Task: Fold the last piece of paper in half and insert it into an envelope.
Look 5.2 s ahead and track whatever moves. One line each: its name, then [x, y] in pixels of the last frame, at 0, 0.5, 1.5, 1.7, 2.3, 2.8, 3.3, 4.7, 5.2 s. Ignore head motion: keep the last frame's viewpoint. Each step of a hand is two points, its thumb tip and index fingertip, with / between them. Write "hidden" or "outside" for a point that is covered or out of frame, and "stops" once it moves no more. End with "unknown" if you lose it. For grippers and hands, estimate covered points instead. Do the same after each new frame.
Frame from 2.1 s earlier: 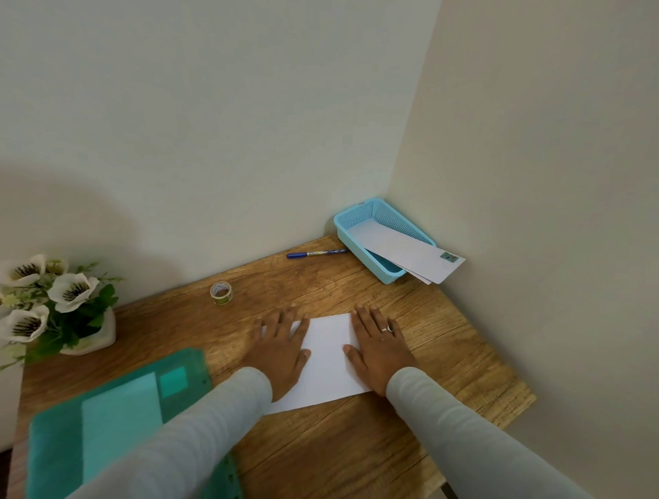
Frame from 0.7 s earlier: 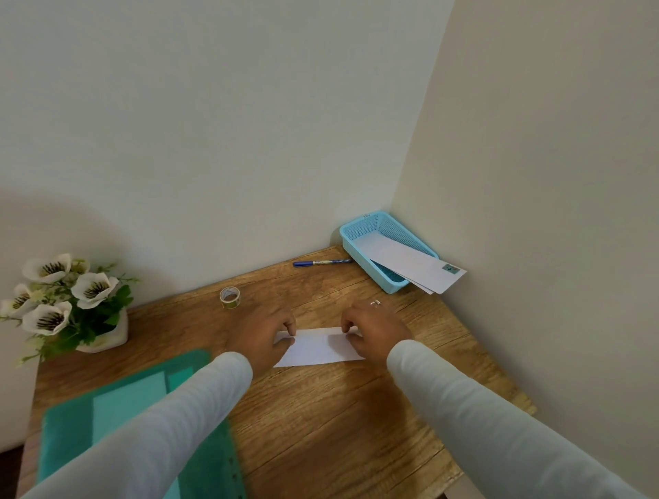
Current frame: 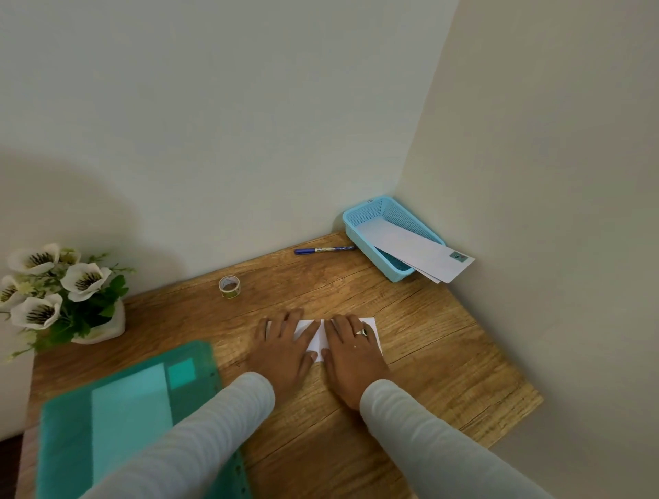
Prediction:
white sheet of paper: [320, 341] [311, 342] [325, 341] [321, 340] [325, 348] [311, 323] [318, 320] [327, 338] [340, 339]
left hand: [314, 348]/[314, 315] [293, 352]/[281, 312] [294, 352]/[284, 315] [290, 354]/[280, 314] [302, 328]/[304, 327] [284, 287]/[285, 290] [307, 314]/[309, 300] [279, 311]/[280, 303] [269, 328]/[274, 315]
right hand: [323, 349]/[329, 318] [331, 347]/[342, 316] [363, 348]/[374, 320] [356, 349]/[369, 318] [323, 329]/[323, 327] [339, 310]/[344, 326] [344, 289]/[343, 292] [384, 332]/[380, 330] [392, 333]/[393, 325]

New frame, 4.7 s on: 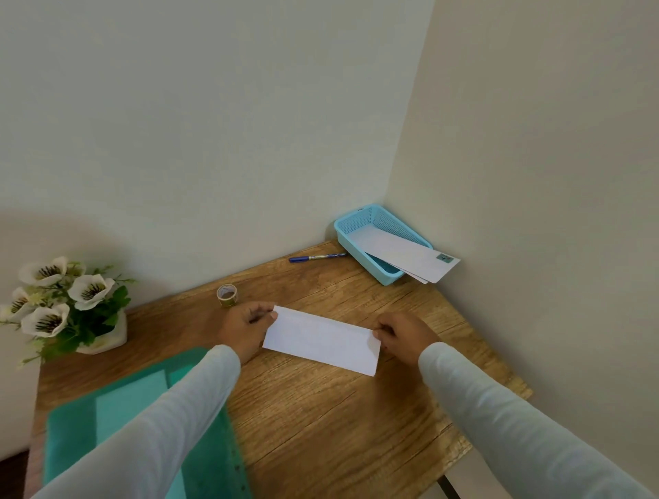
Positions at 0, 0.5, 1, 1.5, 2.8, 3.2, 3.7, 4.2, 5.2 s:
white envelope with yellow flap strip: [136, 427] [136, 427] [136, 427] [136, 427] [136, 427] [136, 427] [154, 461] [152, 462] outside
green translucent plastic folder: [142, 442] [142, 442] [142, 442] [154, 477] [163, 483] [165, 485] [169, 476] [167, 465] [169, 451]
left hand: [275, 315]/[276, 308] [266, 332]/[270, 319] [193, 420]/[199, 417] outside outside outside outside outside outside
right hand: [377, 332]/[373, 331] [385, 333]/[386, 325] [300, 421]/[301, 401] outside outside outside outside outside outside

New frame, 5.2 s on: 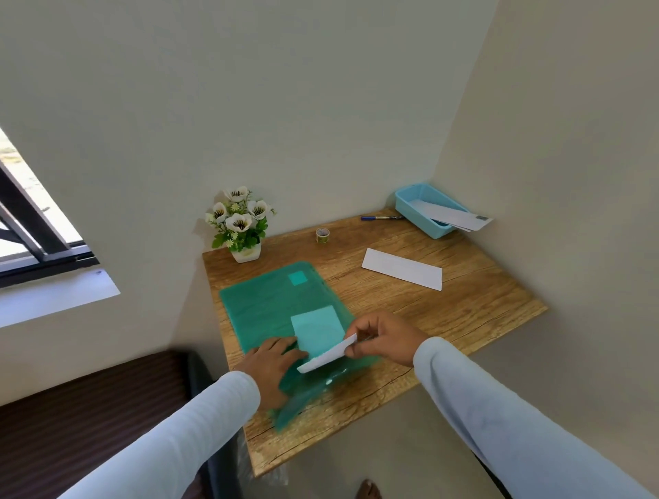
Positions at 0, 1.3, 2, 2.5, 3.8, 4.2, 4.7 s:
white sheet of paper: [403, 269] [403, 269] [403, 269] [403, 269] [403, 269] [410, 255] [411, 266]
white envelope with yellow flap strip: [321, 337] [366, 274] [350, 239] [349, 258] [342, 257] [339, 259] [333, 255]
left hand: [289, 393]/[305, 348] [324, 344]/[310, 342] [359, 260]/[351, 254] [365, 254]/[360, 265] [389, 272]/[383, 271] [387, 273]/[383, 273] [378, 271]/[377, 268]
right hand: [349, 349]/[345, 345] [396, 266]/[390, 253] [396, 261]/[401, 253] [392, 271]/[394, 273] [405, 271]/[393, 262] [404, 268]/[407, 256] [400, 280]/[406, 259]

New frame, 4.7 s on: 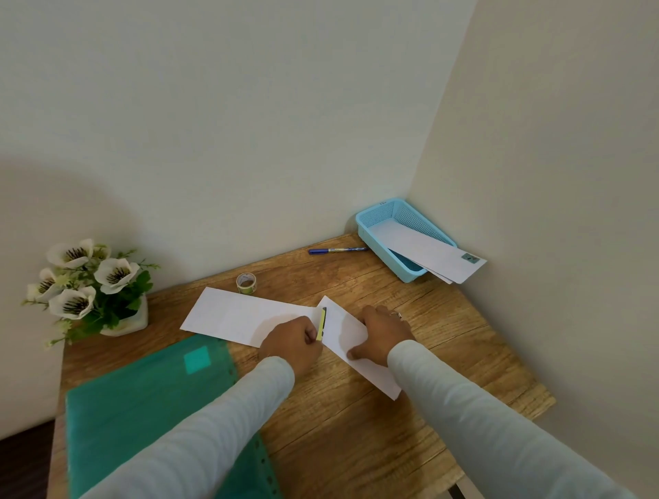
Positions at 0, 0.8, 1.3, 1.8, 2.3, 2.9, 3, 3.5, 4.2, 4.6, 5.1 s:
white sheet of paper: [357, 348] [380, 333] [365, 355] [357, 357] [329, 343] [338, 342] [338, 339] hidden hidden hidden hidden
white envelope with yellow flap strip: [253, 320] [251, 323] [258, 324] [259, 324] [263, 325] [267, 326] [267, 326] [272, 327] [323, 280] [333, 264] [338, 271]
left hand: [317, 343]/[314, 340] [312, 329]/[312, 333] [318, 336]/[319, 338] [320, 337]/[317, 342] [322, 338]/[320, 344] [329, 337]/[325, 342] [328, 336]/[325, 340] [333, 334]/[332, 338] [318, 229]/[322, 219] [309, 221]/[313, 215] [320, 234]/[325, 223]
right hand: [346, 356]/[361, 319] [378, 311]/[376, 298] [359, 332]/[351, 325] [379, 358]/[366, 333] [364, 350]/[356, 326] [350, 339]/[346, 326] [354, 340]/[349, 334] [342, 336]/[342, 333] [339, 217]/[331, 225] [358, 232]/[354, 220] [350, 236]/[350, 227]

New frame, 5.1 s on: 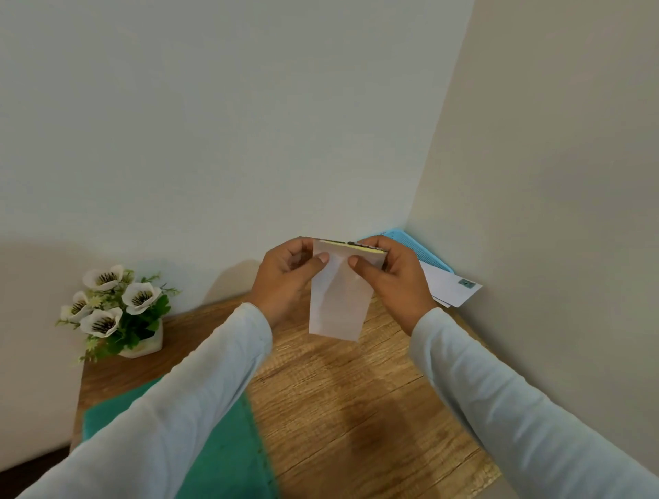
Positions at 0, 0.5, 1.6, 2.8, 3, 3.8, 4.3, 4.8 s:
white envelope with yellow flap strip: [342, 291] [337, 298] [355, 317] [362, 370] [358, 367] [360, 365] [357, 361] [353, 362]
left hand: [325, 258]/[330, 248] [317, 248]/[321, 244] [304, 271]/[306, 270] [289, 384]/[298, 361] [284, 391]/[292, 368] [298, 366]/[304, 342] [292, 392]/[294, 371] [292, 389]/[295, 369]
right hand: [352, 260]/[352, 251] [352, 259]/[352, 250] [357, 290]/[367, 263] [368, 358]/[362, 343] [361, 359]/[355, 337] [333, 365]/[314, 327] [320, 380]/[296, 351] [325, 364]/[307, 334]

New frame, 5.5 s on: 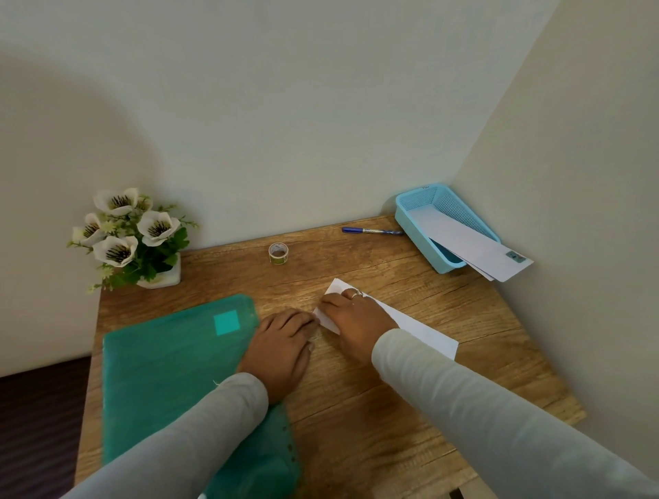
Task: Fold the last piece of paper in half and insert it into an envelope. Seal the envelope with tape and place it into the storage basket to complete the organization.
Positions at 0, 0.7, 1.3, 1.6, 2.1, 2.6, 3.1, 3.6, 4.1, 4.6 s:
white envelope with yellow flap strip: [383, 327] [381, 341] [361, 322] [359, 322] [348, 318] stops
small roll of tape: [278, 253] [278, 253] [278, 253] [278, 253] [278, 253] [279, 252] [328, 272] [349, 288] stops
left hand: [310, 343]/[315, 324] [311, 343]/[311, 329] [327, 325]/[332, 291] [329, 329]/[323, 292] [319, 305]/[316, 280] [273, 253]/[277, 247] [330, 281]/[329, 279] [345, 307]/[354, 300] [348, 303]/[351, 300] [344, 299]/[344, 296]
right hand: [340, 332]/[321, 302] [341, 348]/[349, 319] [327, 353]/[337, 310] [380, 332]/[408, 295] [382, 327]/[408, 290] [382, 325]/[407, 290] [357, 294]/[363, 282] [359, 292]/[358, 281] [361, 290]/[361, 287] [360, 285]/[358, 284]

